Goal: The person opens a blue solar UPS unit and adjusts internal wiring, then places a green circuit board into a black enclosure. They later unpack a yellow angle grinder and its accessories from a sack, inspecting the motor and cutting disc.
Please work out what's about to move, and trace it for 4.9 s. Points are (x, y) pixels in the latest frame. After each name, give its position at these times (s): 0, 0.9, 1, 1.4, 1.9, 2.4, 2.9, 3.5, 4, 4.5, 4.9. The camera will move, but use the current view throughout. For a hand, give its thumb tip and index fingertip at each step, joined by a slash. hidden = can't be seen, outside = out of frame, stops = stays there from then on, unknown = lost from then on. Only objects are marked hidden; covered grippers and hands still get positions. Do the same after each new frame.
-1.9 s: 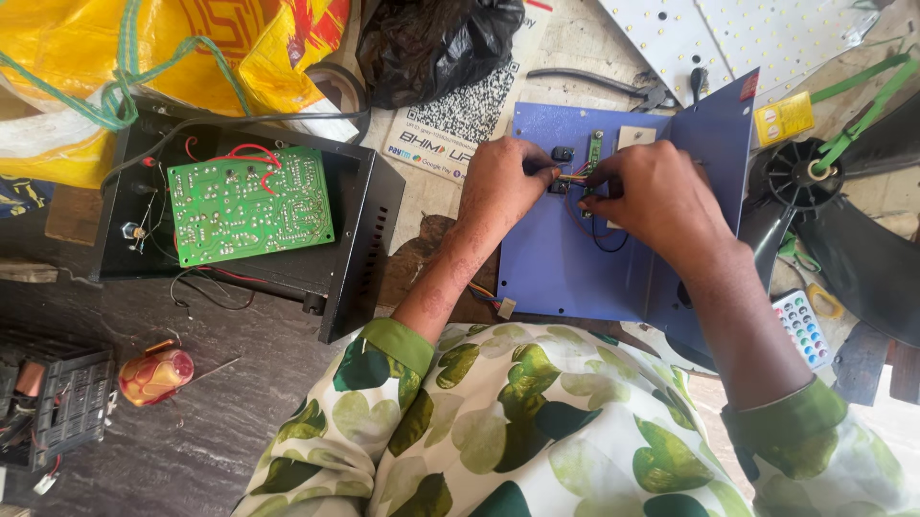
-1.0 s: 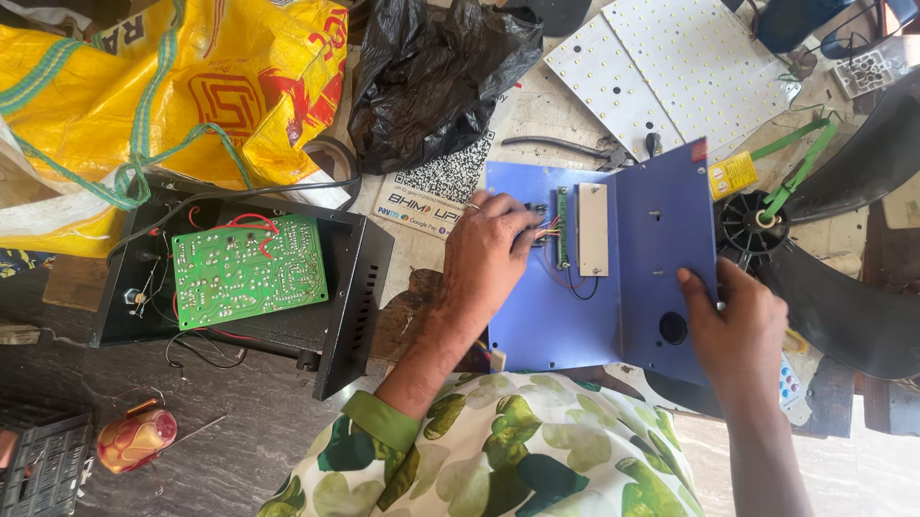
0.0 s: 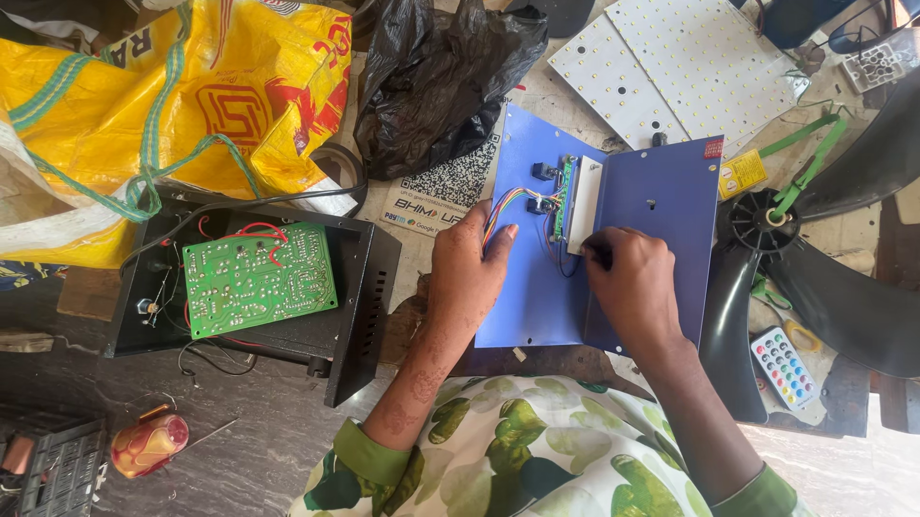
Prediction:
blue UPS cover panel: (592, 237) (591, 258) (593, 259) (593, 274) (591, 274) (594, 280) (594, 283) (602, 247) (589, 268) (601, 285) (590, 293)
left hand: (514, 226)/(507, 213) (513, 255)/(504, 240) (515, 254)/(506, 239) (524, 258)/(515, 247) (520, 262)/(513, 250) (515, 262)/(504, 247) (524, 263)/(514, 245) (606, 333)/(614, 269) (629, 348)/(656, 299) (635, 371)/(659, 321) (646, 391)/(677, 336)
right hand: (590, 250)/(591, 242) (580, 296)/(585, 270) (582, 295)/(587, 273) (612, 205)/(614, 190) (597, 201)/(602, 190) (598, 211)/(601, 195) (599, 218)/(605, 183) (736, 207)/(658, 186) (757, 287)/(696, 240) (758, 311)/(690, 266) (752, 253)/(707, 243)

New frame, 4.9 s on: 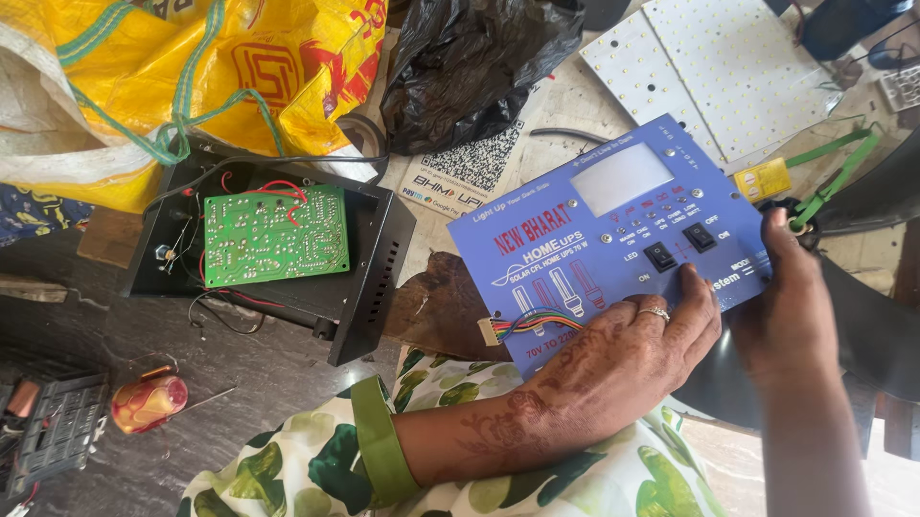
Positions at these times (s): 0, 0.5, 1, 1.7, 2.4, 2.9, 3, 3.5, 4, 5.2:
blue UPS cover panel: (611, 244) (597, 290) (579, 321) (587, 314) (587, 319) (585, 328) (586, 326) (605, 315) (605, 319) (604, 323)
left hand: (659, 339)/(699, 284) (602, 420)/(632, 332) (537, 258)/(529, 209) (553, 241)/(547, 206) (581, 305)/(546, 216) (551, 240)/(547, 219) (544, 221)/(547, 205) (527, 220)/(527, 178) (522, 225)/(532, 182) (522, 227)/(532, 206)
right hand: (785, 212)/(738, 205) (755, 327)/(717, 318) (746, 373)/(705, 359) (610, 299)/(646, 202) (619, 295)/(652, 221) (569, 338)/(605, 225) (552, 343)/(582, 228) (537, 259)/(556, 161) (562, 224)/(593, 129) (656, 445)/(619, 365)

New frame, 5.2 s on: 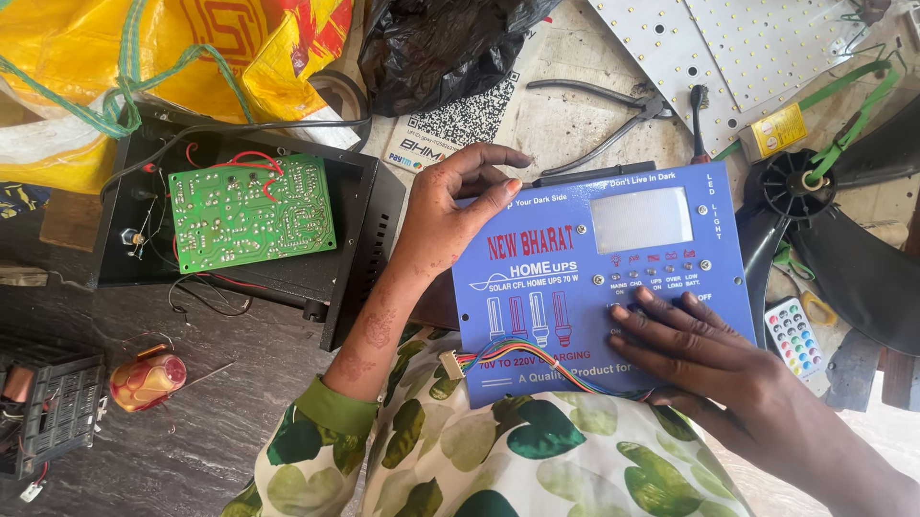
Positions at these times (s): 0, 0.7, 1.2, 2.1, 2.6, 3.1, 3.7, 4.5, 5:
blue UPS cover panel: (601, 284) (569, 251) (577, 205) (580, 203) (580, 210) (577, 210) (580, 208) (578, 209) (588, 228)
left hand: (515, 188)/(525, 164) (467, 132)/(492, 122) (496, 156)/(501, 173) (493, 174)/(501, 186) (492, 180)/(501, 195) (493, 181)/(498, 197) (496, 180)/(501, 193) (499, 176)/(504, 185) (500, 183)/(506, 171)
right hand: (651, 402)/(616, 326) (737, 224)/(744, 199) (683, 140)/(693, 123) (640, 220)/(654, 196) (644, 231)/(651, 209) (658, 237)/(664, 214) (658, 235)/(665, 221) (686, 216)/(699, 195) (720, 198)/(712, 215)

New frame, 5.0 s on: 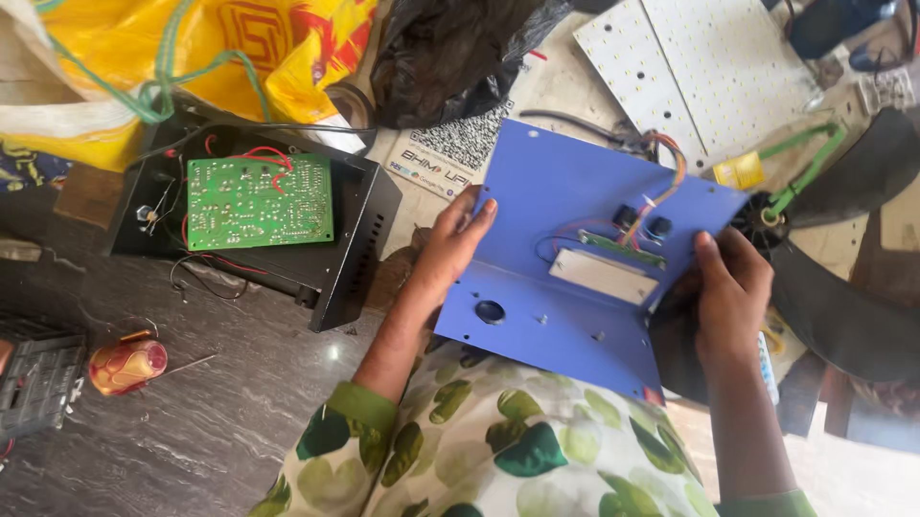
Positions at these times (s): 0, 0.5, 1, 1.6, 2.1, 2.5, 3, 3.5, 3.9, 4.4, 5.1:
blue UPS cover panel: (575, 256) (567, 266) (784, 200) (912, 191) (886, 166) stops
black metal enclosure: (256, 218) (256, 218) (256, 218) (256, 218) (255, 215) (253, 218) (308, 209) (333, 215) (403, 236) (560, 273) (558, 260)
green circuit board: (260, 203) (260, 203) (260, 203) (260, 203) (260, 203) (260, 203) (260, 203) (260, 203) (260, 203) (260, 203) (566, 247)
left hand: (495, 204)/(502, 194) (482, 209)/(492, 197) (538, 217)/(533, 163) (377, 258)/(361, 222) (392, 268)/(376, 239) (404, 265)/(397, 233) (263, 210)/(236, 216) (273, 216)/(265, 230) (330, 240)/(318, 250) (459, 258)/(437, 263) (497, 222)/(472, 142)
right hand: (700, 239)/(692, 254) (692, 228)/(684, 212) (911, 207)/(886, 179) (886, 299)/(885, 290) (889, 344)/outside (583, 251)/(606, 226) (431, 267)/(481, 185) (477, 276)/(501, 186) (538, 299)/(568, 209) (655, 339)/(704, 260) (523, 320)/(528, 228)

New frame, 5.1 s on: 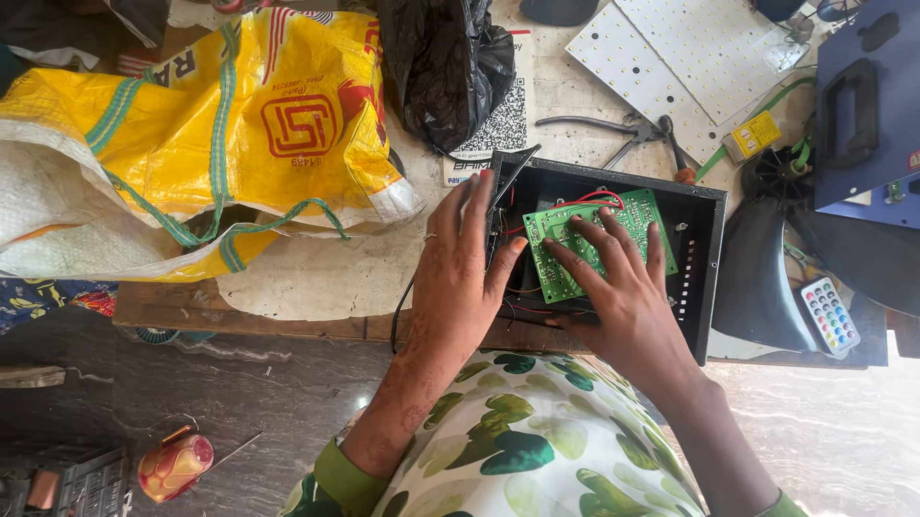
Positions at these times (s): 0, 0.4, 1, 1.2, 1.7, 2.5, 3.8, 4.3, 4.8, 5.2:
black metal enclosure: (604, 258) (598, 257) (598, 257) (598, 257) (586, 267) (578, 251) (585, 265) (590, 270) stops
green circuit board: (599, 246) (617, 245) (598, 227) (602, 233) (604, 226) (597, 219) (595, 225) (599, 241) (581, 247) (568, 251)
orange-handled brush: (678, 161) (678, 161) (678, 161) (678, 161) (678, 161) (678, 161) (678, 161) (678, 161) (678, 161) (678, 192)
left hand: (522, 239)/(483, 172) (538, 255)/(569, 208) (547, 248)/(538, 237) (546, 249)/(533, 233) (538, 233)/(524, 216) (530, 214)/(514, 196) (531, 222)/(526, 175) (532, 213)/(530, 200) (525, 215)/(535, 206) (521, 219)/(529, 207)
right hand: (563, 324)/(549, 237) (581, 289)/(566, 241) (602, 170)/(607, 173) (659, 177)/(653, 156) (675, 265)/(666, 245) (669, 253)/(652, 232) (638, 261)/(649, 239) (646, 265)/(672, 268) (653, 265)/(672, 250) (683, 208)/(696, 194)

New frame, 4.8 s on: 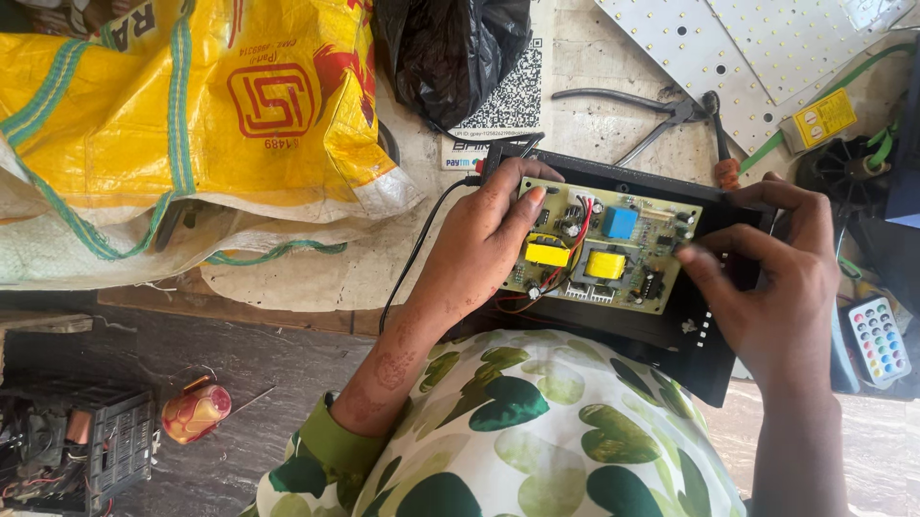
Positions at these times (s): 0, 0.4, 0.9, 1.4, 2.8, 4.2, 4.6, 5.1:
green circuit board: (599, 246) (582, 246) (580, 242) (578, 244) (575, 251) (608, 257) (597, 251) (620, 211)
orange-handled brush: (724, 161) (725, 167) (853, 135) (687, 253) (715, 292) (713, 162) stops
left hand: (537, 196)/(550, 185) (532, 199)/(544, 184) (532, 194)/(543, 177) (526, 199)/(540, 182) (529, 199)/(541, 178) (546, 191)/(567, 178) (552, 186)/(573, 168) (553, 172)/(550, 147)
right hand: (685, 260)/(710, 244) (728, 186)/(746, 168) (834, 157)/(847, 144) (700, 279)/(707, 237) (742, 326)/(733, 290) (730, 235)/(749, 188) (658, 236)/(650, 209) (679, 199)/(676, 174)

